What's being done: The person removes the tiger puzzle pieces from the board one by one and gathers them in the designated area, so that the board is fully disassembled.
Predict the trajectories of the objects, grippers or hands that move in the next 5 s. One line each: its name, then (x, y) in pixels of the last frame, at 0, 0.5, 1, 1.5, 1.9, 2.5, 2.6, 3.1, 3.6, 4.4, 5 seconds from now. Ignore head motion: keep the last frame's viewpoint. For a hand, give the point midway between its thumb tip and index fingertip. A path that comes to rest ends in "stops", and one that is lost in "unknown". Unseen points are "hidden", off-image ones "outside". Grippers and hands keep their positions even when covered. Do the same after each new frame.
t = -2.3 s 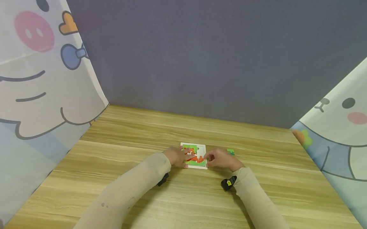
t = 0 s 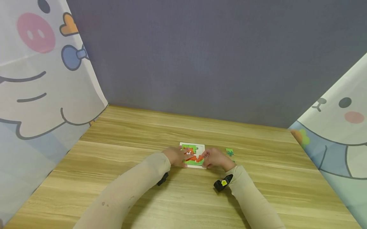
orange and green corner puzzle piece: (200, 161) (199, 161) (199, 160) (199, 161) (199, 160) (204, 161) (204, 161) (208, 160) (211, 161) (220, 163) (226, 165)
right hand: (202, 165) (200, 162) (199, 162) (199, 163) (199, 162) (204, 162) (205, 162) (209, 162) (212, 163) (221, 165) (228, 168)

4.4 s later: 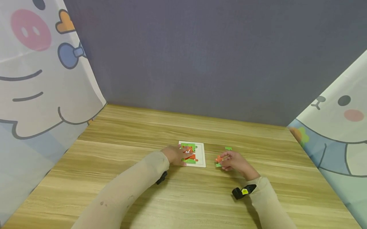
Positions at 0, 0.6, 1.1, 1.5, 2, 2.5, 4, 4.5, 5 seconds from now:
orange and green corner puzzle piece: (219, 162) (225, 164) (231, 166) (235, 167) (236, 170) (235, 173) stops
right hand: (220, 164) (227, 167) (233, 169) (237, 169) (240, 173) (239, 176) (238, 177) (237, 177) (225, 164)

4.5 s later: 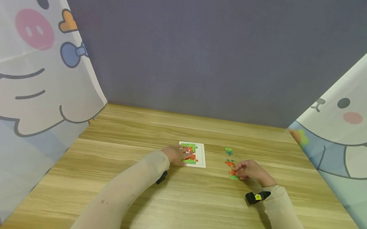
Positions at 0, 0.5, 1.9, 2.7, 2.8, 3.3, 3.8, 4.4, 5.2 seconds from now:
right hand: (237, 177) (225, 164) (195, 148) stops

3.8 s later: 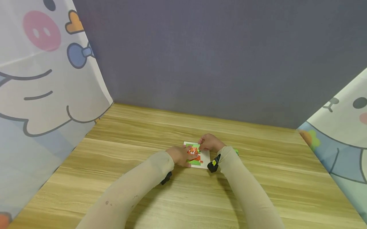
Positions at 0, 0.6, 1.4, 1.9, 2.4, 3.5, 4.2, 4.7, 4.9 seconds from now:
green edge puzzle piece with tiger ear: (196, 147) (196, 146) (196, 147) (197, 148) (203, 147) (219, 147) (231, 149) (238, 149) (241, 150)
right hand: (199, 150) (200, 150) (200, 149) (200, 149) (206, 147) (223, 147) (235, 148) (244, 150) (246, 150)

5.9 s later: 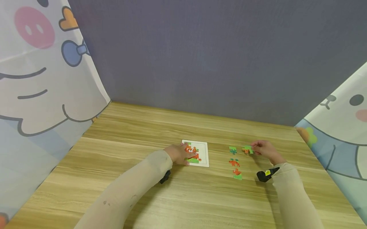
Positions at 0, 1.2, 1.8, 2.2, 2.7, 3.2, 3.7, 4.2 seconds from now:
right hand: (254, 150) (253, 152) (251, 152) (251, 152) (250, 152) (248, 148) (231, 145) (207, 147)

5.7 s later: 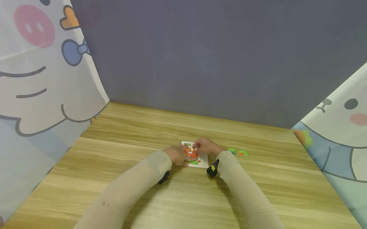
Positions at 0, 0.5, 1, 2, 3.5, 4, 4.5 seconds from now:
orange tiger face puzzle piece: (194, 153) (193, 153) (193, 152) (194, 153) (196, 152) (199, 151) (208, 151)
right hand: (195, 154) (195, 155) (194, 154) (194, 153) (195, 152) (197, 148) (206, 149)

